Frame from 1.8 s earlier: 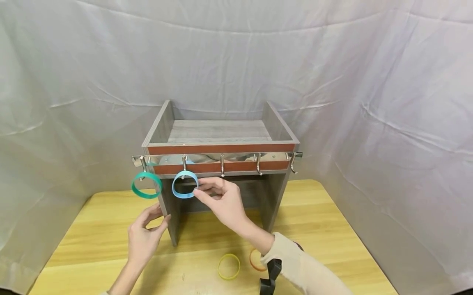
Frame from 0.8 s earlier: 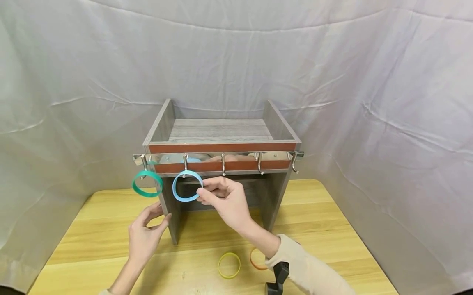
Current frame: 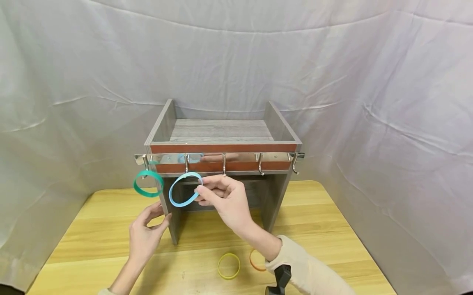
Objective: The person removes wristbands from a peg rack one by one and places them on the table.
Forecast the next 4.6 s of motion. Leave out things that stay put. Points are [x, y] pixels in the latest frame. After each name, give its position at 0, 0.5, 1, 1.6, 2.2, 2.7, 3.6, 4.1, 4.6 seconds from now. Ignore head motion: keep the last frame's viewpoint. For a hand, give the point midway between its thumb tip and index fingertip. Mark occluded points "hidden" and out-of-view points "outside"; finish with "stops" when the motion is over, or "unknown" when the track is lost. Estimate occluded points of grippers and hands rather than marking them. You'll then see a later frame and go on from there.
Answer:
light blue wristband: [186, 189] [195, 197] [207, 210] [215, 234] [205, 256] [198, 269] [194, 271] stops
right hand: [200, 187] [209, 194] [219, 207] [224, 232] [214, 251] [206, 262] [202, 268] [202, 268] [213, 262]

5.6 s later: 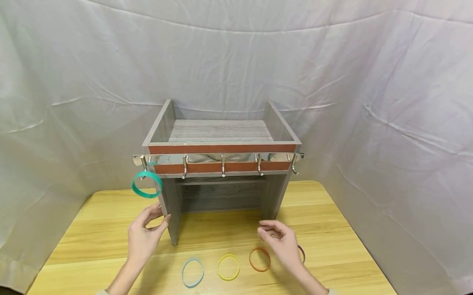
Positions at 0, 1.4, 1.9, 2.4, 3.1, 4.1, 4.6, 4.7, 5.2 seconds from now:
teal green wristband: [147, 184] [147, 184] [147, 184] [147, 184] [148, 185] [143, 185] [144, 198] [145, 206] hidden
left hand: [167, 210] [168, 211] [161, 209] [143, 197] [140, 188] [131, 188] [132, 201] [133, 208] unknown
right hand: [260, 228] [283, 198] stops

